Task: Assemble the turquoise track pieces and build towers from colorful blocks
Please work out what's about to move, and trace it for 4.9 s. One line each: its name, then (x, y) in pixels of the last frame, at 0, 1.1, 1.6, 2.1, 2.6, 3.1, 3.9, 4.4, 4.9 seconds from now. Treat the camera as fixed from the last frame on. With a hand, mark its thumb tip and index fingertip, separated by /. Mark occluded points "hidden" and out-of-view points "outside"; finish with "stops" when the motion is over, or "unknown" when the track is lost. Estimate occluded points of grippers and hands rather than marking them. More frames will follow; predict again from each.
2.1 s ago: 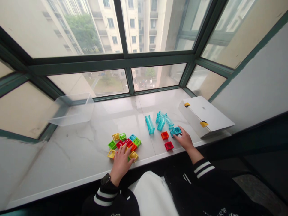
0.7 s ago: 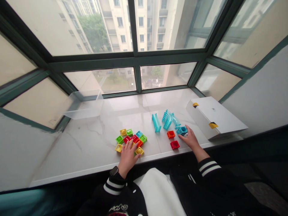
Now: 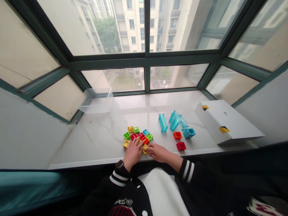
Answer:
yellow block: (145, 149) (155, 135) (155, 138) (160, 140) (167, 137) stops
left hand: (141, 148)/(144, 140) (150, 140)/(149, 133) (155, 141)/(153, 135) (157, 143)/(157, 138) (159, 144)/(155, 135) (159, 145)/(155, 137) (157, 144)/(155, 138) (151, 141)/(149, 137) (148, 140)/(147, 137)
right hand: (149, 155)/(144, 151) (158, 141)/(160, 134) (157, 145)/(157, 132) (163, 143)/(160, 135) (169, 140)/(167, 134) stops

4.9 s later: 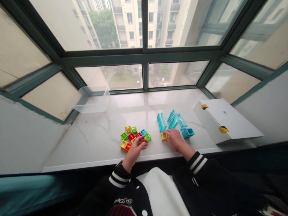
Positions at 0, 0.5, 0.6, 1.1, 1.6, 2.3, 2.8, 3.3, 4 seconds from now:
green block: (148, 137) (148, 137) (148, 137) (148, 137) (148, 137) (147, 139) (150, 147) (150, 142) (147, 140)
left hand: (146, 142)/(145, 137) (141, 140)/(141, 136) (140, 140)/(139, 135) (127, 140)/(126, 137) (134, 154)/(136, 142) (144, 151)/(144, 139) (141, 148)/(144, 140) (144, 147)/(144, 139) (142, 139)/(143, 137)
right hand: (166, 139)/(163, 134) (166, 138)/(163, 134) (166, 138)/(163, 134) (158, 141)/(155, 139) (151, 149)/(146, 141) (150, 152)/(145, 145) (154, 149)/(148, 144) (154, 146)/(151, 139) (154, 144)/(152, 136)

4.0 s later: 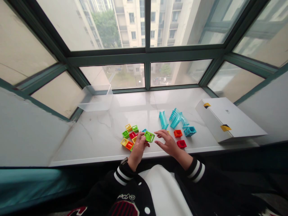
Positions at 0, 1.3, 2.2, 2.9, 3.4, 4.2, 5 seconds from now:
green block: (149, 137) (158, 142) (170, 144) stops
green block: (136, 148) (136, 148) (136, 148) (136, 148) (136, 148) (136, 148) (136, 154)
left hand: (144, 136)/(145, 134) (155, 143)/(154, 138) (153, 141)/(154, 141) (148, 140)/(149, 139) (132, 138)/(132, 134) (139, 136)/(135, 129) (139, 136)/(138, 132)
right hand: (156, 141)/(154, 133) (160, 146)/(157, 139) (172, 147)/(169, 141) (171, 148)/(167, 140) (165, 144)/(162, 139) (147, 153)/(143, 142) (143, 160)/(139, 153)

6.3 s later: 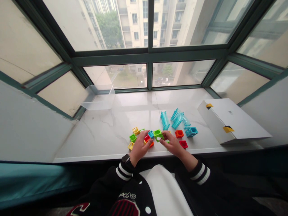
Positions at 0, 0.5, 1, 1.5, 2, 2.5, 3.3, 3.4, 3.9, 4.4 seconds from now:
green block: (158, 134) (155, 137) (157, 137) (158, 138) (170, 134) (174, 141) (171, 143) stops
left hand: (151, 140)/(150, 132) (156, 140)/(152, 133) (154, 138)/(153, 134) (158, 140)/(153, 133) (163, 145)/(161, 136) (170, 151)/(169, 142) (168, 149)/(168, 144) stops
right hand: (160, 140)/(160, 136) (159, 142)/(160, 133) (159, 143)/(159, 135) (160, 142)/(158, 133) (174, 139)/(172, 131) (178, 145)/(175, 138) (175, 146)/(170, 140) stops

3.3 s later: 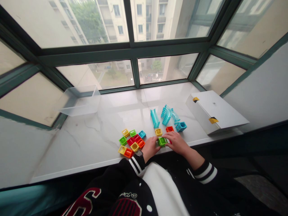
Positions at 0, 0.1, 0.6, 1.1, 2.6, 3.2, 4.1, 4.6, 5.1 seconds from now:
orange block: (129, 154) (129, 154) (129, 154) (129, 154) (129, 154) (130, 152) (132, 149) stops
left hand: (160, 147)/(160, 142) (161, 147)/(160, 142) (161, 147)/(160, 142) (162, 146)/(160, 141) (124, 146)/(125, 141) (128, 154)/(133, 148) (127, 151)/(134, 145) (128, 152)/(133, 145) (125, 151)/(132, 144)
right hand: (166, 143)/(162, 138) (166, 143)/(162, 138) (166, 143)/(162, 138) (166, 143)/(162, 137) (156, 139)/(153, 137) (141, 155)/(137, 150) (141, 155)/(136, 145) (134, 155)/(133, 145) (134, 153)/(134, 146)

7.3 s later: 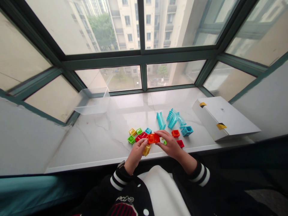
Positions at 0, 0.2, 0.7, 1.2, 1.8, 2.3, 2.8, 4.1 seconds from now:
orange block: (153, 139) (163, 133) (181, 131) (177, 132) (176, 132) (176, 132) (174, 134) (173, 133)
right hand: (157, 142)/(154, 133) (167, 137)/(165, 129) (184, 133)/(181, 127) (181, 133)/(177, 129) (180, 133)/(175, 128) (178, 135)/(175, 128) (175, 137)/(173, 133) (175, 135)/(174, 135)

